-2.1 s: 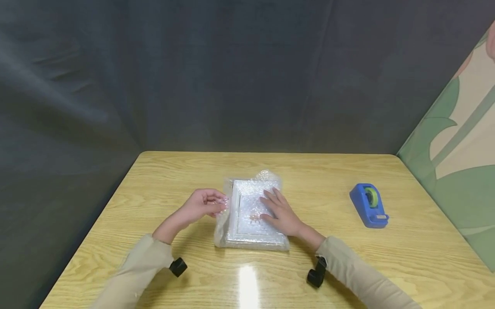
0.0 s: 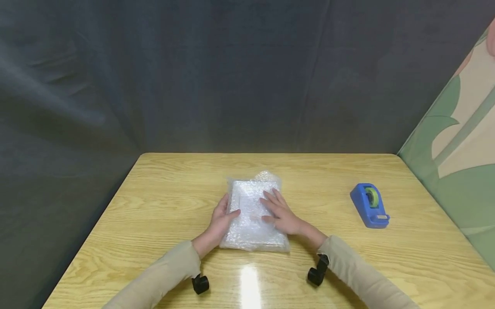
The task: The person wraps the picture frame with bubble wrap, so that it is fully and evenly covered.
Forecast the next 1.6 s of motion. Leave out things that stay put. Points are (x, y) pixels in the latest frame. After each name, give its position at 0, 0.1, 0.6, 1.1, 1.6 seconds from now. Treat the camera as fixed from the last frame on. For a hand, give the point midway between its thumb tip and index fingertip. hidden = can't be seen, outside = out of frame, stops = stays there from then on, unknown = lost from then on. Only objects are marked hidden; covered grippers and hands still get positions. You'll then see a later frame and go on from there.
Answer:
left hand: (237, 202) (239, 202) (247, 204) (251, 211) (253, 213)

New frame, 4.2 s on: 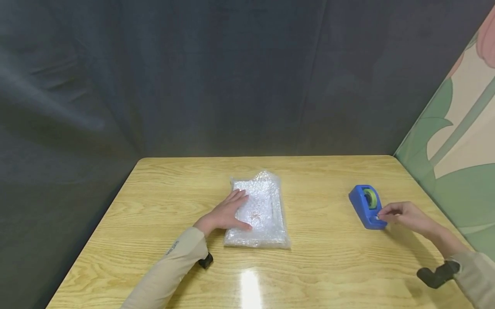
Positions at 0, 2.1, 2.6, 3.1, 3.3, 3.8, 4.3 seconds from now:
strip of clear tape: hidden (385, 234) (387, 234) (389, 234) (384, 225) (382, 222) hidden
right hand: (385, 217) (396, 247) unknown

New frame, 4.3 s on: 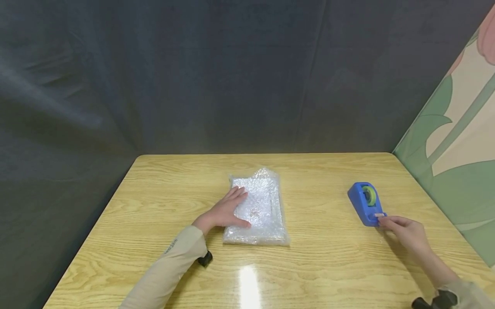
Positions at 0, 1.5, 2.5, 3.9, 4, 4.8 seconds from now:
strip of clear tape: hidden (326, 189) (262, 194) (256, 196) stops

